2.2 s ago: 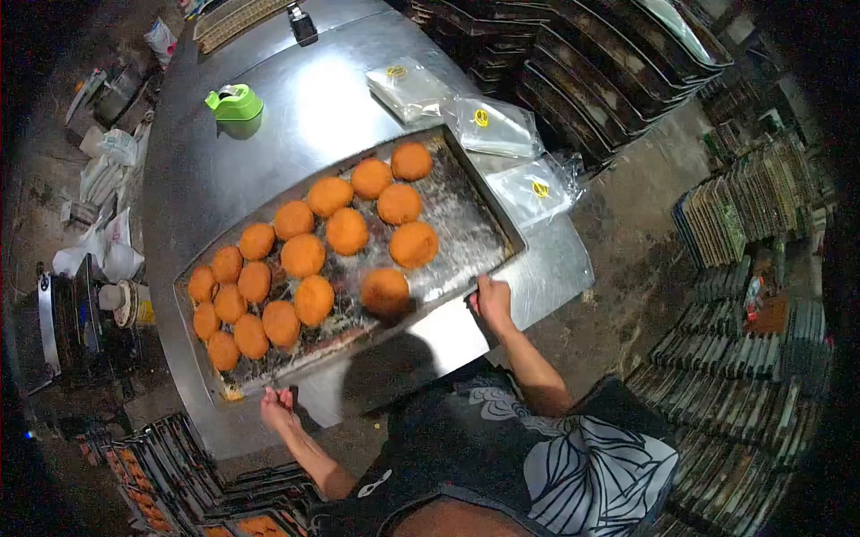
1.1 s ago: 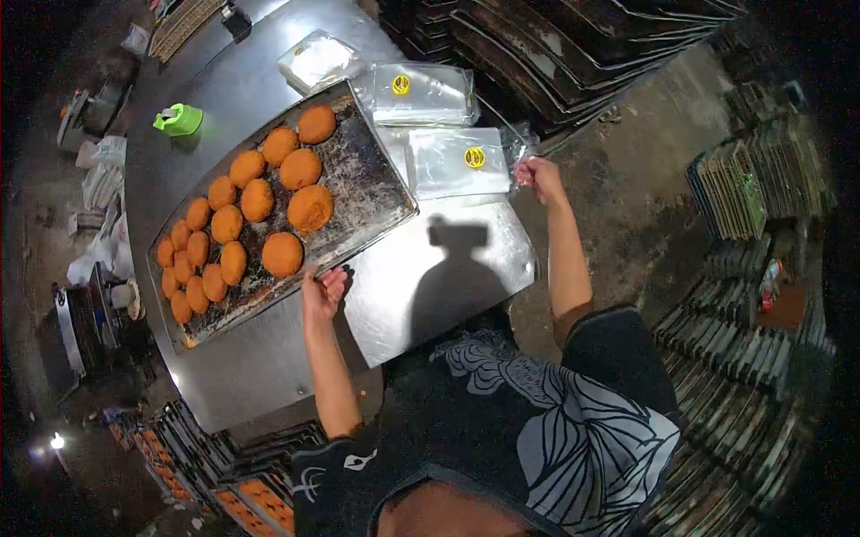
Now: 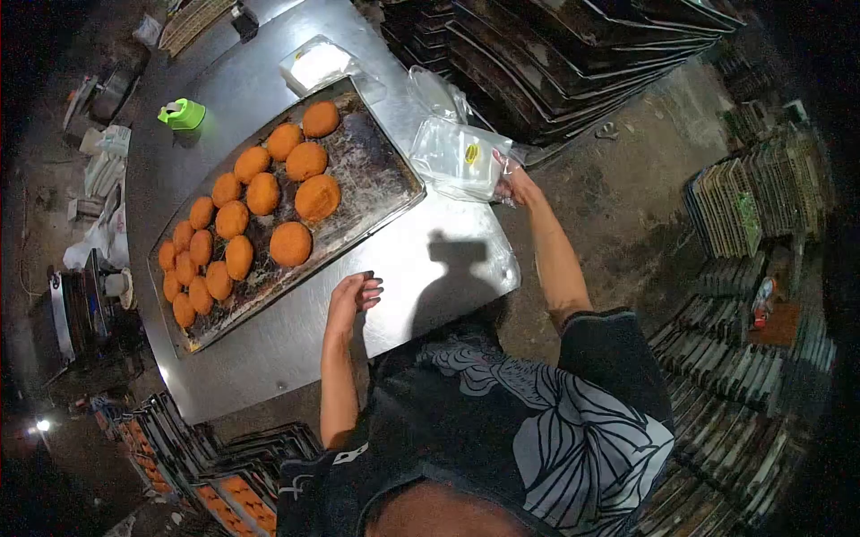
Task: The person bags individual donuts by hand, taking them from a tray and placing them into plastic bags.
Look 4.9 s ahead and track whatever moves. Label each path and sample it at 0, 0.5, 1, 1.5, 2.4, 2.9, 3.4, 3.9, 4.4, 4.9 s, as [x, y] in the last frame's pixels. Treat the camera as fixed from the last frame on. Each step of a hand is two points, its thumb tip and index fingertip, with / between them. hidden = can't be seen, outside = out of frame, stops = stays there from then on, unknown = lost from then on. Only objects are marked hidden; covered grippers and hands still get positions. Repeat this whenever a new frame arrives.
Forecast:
metal baking tray: [282, 215] [282, 215] [282, 215] [282, 215] [265, 215] [262, 226] stops
pack of plastic bags: [464, 158] [469, 158] [474, 151] [478, 218] [471, 148] [474, 174] [455, 211] [465, 212] [465, 224] [465, 224]
pack of plastic bags: [438, 97] [443, 99] [418, 120] [452, 93] [399, 108] stops
small stack of clear bags: hidden hidden hidden hidden hidden hidden hidden [541, 315] [444, 285] [356, 305]
left hand: [354, 273]/[370, 277] [449, 91]/[428, 94] [436, 90]/[434, 92] [453, 59]/[453, 59] [389, 148]/[387, 146] [400, 160]/[391, 156] [436, 234]/[455, 231] [434, 207]/[444, 207] [390, 284]/[396, 267] [313, 355]/[300, 344]
right hand: [494, 149]/[484, 165] [494, 170]/[481, 164] [482, 153]/[474, 155] [498, 242]/[504, 232] [476, 178]/[477, 174] [504, 200]/[502, 196] [484, 235]/[485, 231] [545, 358]/[551, 346] [460, 314]/[460, 303] [363, 331]/[361, 316]

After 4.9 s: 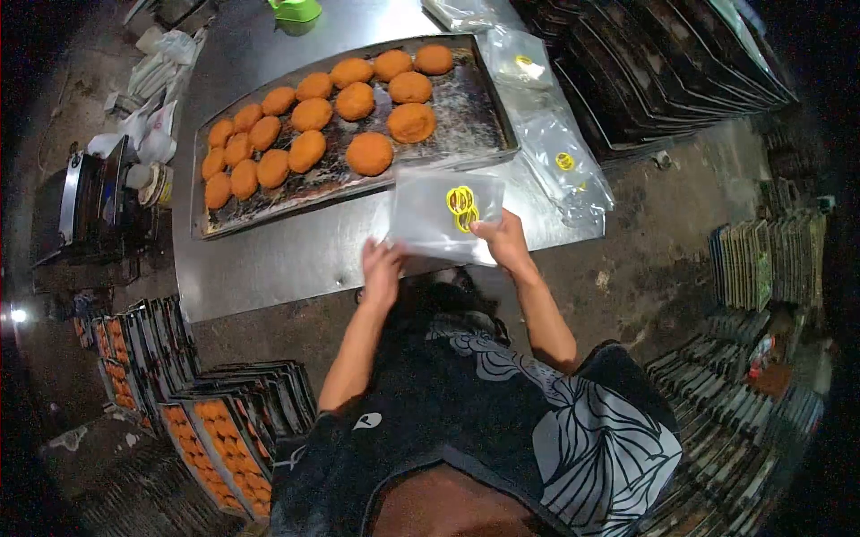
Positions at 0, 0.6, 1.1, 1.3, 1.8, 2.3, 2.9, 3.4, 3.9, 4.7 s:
small stack of clear bags: [447, 215] [328, 257] [319, 260] [384, 242] [423, 230] [408, 218] [406, 222] [406, 222] [406, 222] [397, 214]
clear bag with yellow sticker: hidden hidden hidden hidden hidden hidden [260, 214] [238, 211] [286, 201] outside
golden donut: [306, 150] [306, 150] [306, 150] [306, 150] [306, 150] [306, 150] [306, 150] [246, 200] [286, 208] outside
left hand: [400, 244]/[377, 236] [296, 285]/[301, 278] [291, 290]/[296, 282] [364, 268]/[363, 255] [408, 264]/[410, 253] [426, 247]/[425, 243] [248, 220]/[256, 217] [222, 222]/[229, 207] [297, 226]/[312, 209] [369, 242]/[379, 234]
right hand: [473, 226]/[471, 213] [380, 188]/[387, 180] [368, 196]/[388, 175] [376, 258]/[383, 250] [435, 237]/[457, 223] [435, 249]/[435, 245] [286, 190]/[287, 192] [251, 208]/[278, 178] [302, 215]/[314, 178] [371, 258]/[381, 260]

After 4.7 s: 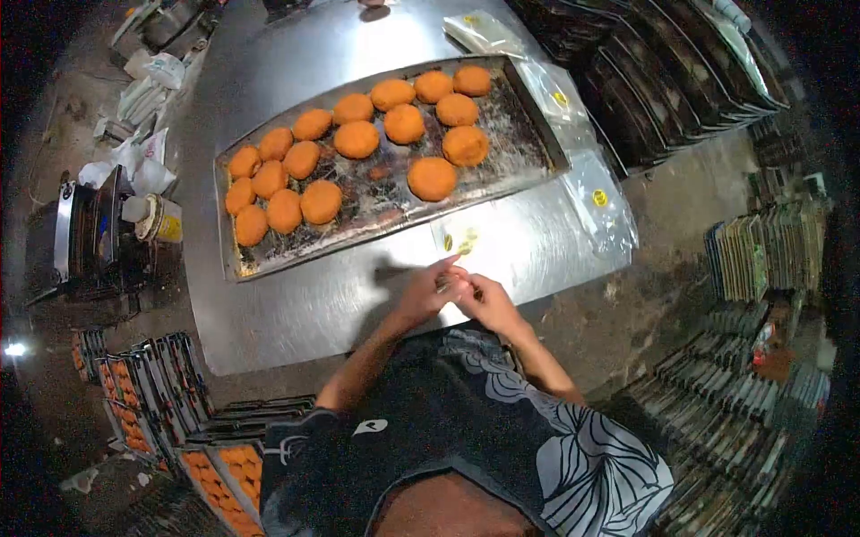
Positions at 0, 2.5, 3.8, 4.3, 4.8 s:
small stack of clear bags: [464, 248] [469, 276] [478, 248] [478, 248] [463, 265]
clear bag with yellow sticker: hidden hidden [349, 210] [387, 205] [413, 59]
golden donut: [465, 145] [465, 145] [460, 147] [429, 220] [418, 52]
left hand: [455, 281]/[459, 272] [462, 286]/[463, 278] [347, 212]/[351, 204] [397, 224]/[399, 199] [480, 292]/[479, 272]
right hand: [459, 298]/[465, 298] [454, 244]/[455, 233] [460, 141]/[477, 135] [429, 207]/[460, 182] [392, 115]/[399, 99]

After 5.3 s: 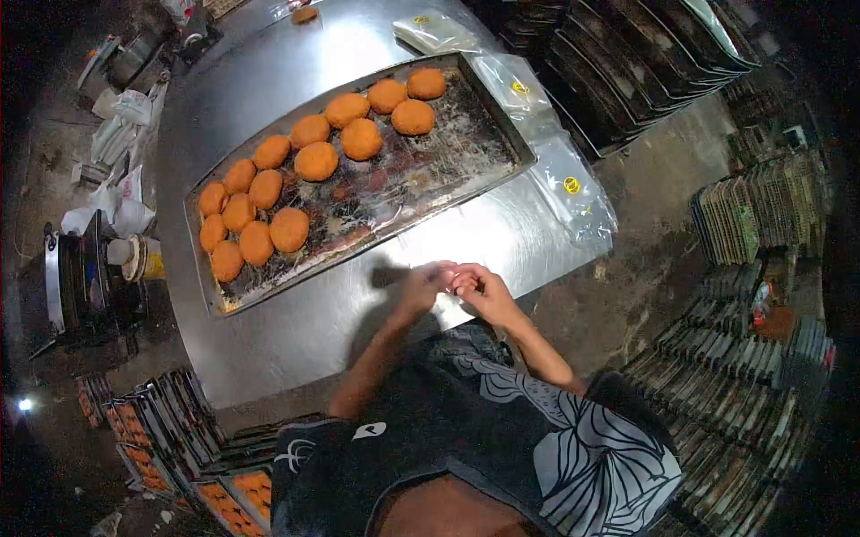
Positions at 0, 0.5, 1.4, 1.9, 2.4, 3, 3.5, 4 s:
small stack of clear bags: [443, 268] [443, 267] [443, 267] [436, 279] [452, 260] [428, 284] stops
clear bag with yellow sticker: hidden [441, 245] [292, 266] [358, 220] [289, 54] hidden hidden hidden
clear bag with yellow sticker: hidden hidden hidden hidden hidden [330, 192] [199, 351] [195, 345]
golden donut: [413, 117] [413, 117] [325, 247] [352, 221] [288, 50] hidden hidden hidden
golden donut: [212, 197] [212, 197] [212, 197] [212, 197] [212, 197] [212, 197] [205, 204] [220, 219]
left hand: [447, 271]/[451, 268] [463, 272]/[465, 265] [290, 275]/[280, 264] [393, 253]/[393, 243] [438, 271]/[440, 266] [347, 265]/[345, 256] [198, 365]/[198, 352] [197, 356]/[195, 344]
right hand: [460, 288]/[460, 278] [482, 231]/[459, 227] [352, 255]/[333, 232] [382, 210]/[384, 197] [443, 297]/[443, 295] [348, 218]/[332, 214] [205, 218]/[198, 202] [217, 236]/[214, 214]

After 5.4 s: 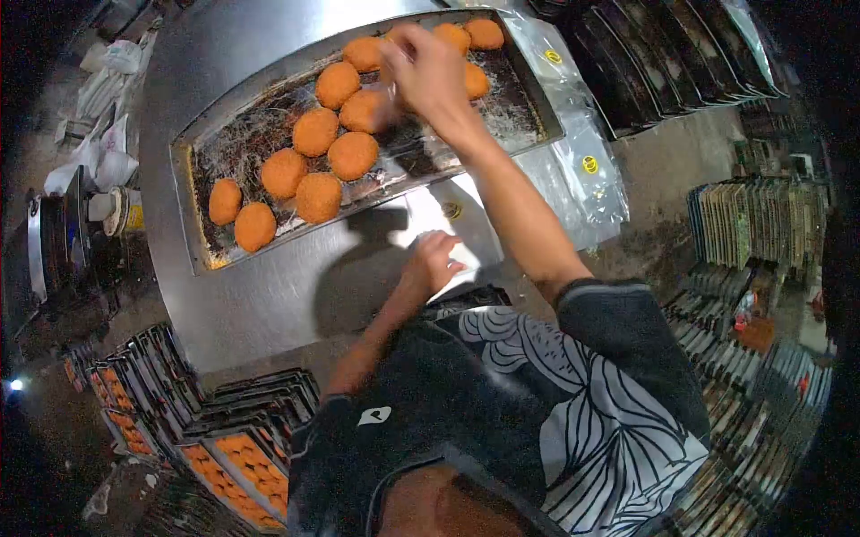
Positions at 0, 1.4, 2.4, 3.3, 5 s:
small stack of clear bags: [450, 228] [449, 234] [449, 234] [462, 236] [476, 217]
clear bag with yellow sticker: hidden [317, 255] [339, 217] outside hidden
golden donut: [352, 154] [352, 154] [350, 231] outside hidden
golden donut: [473, 82] [473, 82] [473, 82] [473, 82] [397, 187]
left hand: [457, 262]/[453, 247] [307, 257]/[318, 241] [360, 257]/[372, 238] [438, 281]/[436, 273] [328, 206]/[312, 179]
right hand: [383, 65]/[393, 47] [369, 229]/[360, 228] [385, 254]/[380, 211] [441, 296]/[435, 286] [422, 214]/[414, 180]

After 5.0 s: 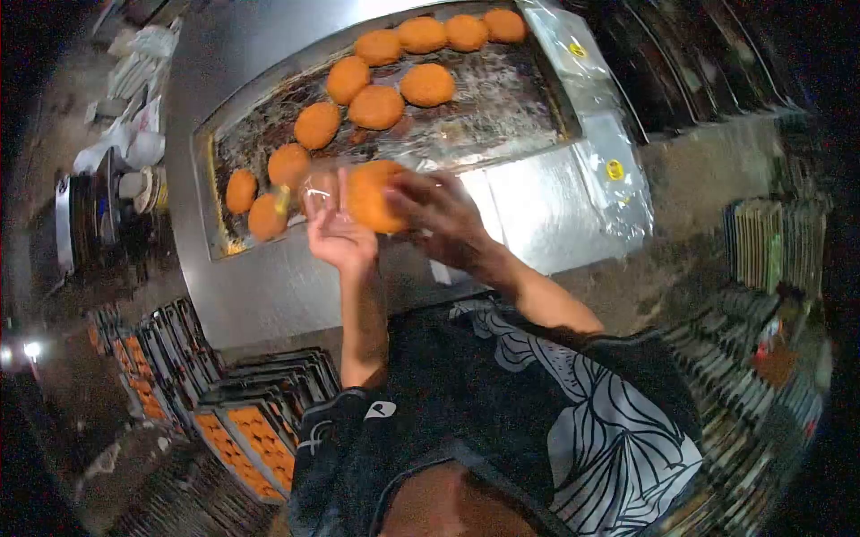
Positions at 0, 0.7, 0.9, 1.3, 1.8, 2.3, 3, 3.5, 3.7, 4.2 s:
clear bag with yellow sticker: [312, 199] [415, 119] outside hidden hidden hidden hidden hidden hidden hidden
clear bag with yellow sticker: hidden hidden hidden hidden [374, 167] [296, 203] [337, 190] hidden hidden hidden
golden donut: [379, 196] [351, 6] outside hidden hidden hidden hidden hidden hidden hidden
golden donut: [504, 26] [504, 26] [504, 26] [504, 26] [504, 26] [460, 66] [355, 194] hidden hidden hidden
left hand: [318, 210]/[306, 181] [466, 266]/[464, 248] [461, 267]/[465, 256] [468, 263]/[465, 263] [375, 167]/[374, 151] [289, 208]/[295, 194] [338, 205]/[360, 182] [323, 217]/[338, 219] [322, 210]/[334, 214] [455, 285]/[453, 274]
right hand: [410, 221]/[395, 189] [405, 80]/[414, 64] [413, 197]/[411, 166] [477, 273]/[487, 274] [439, 153]/[423, 158] [457, 78]/[469, 53] [373, 221]/[380, 168] [463, 169]/[469, 146] [472, 171]/[478, 165] [475, 221]/[495, 202]

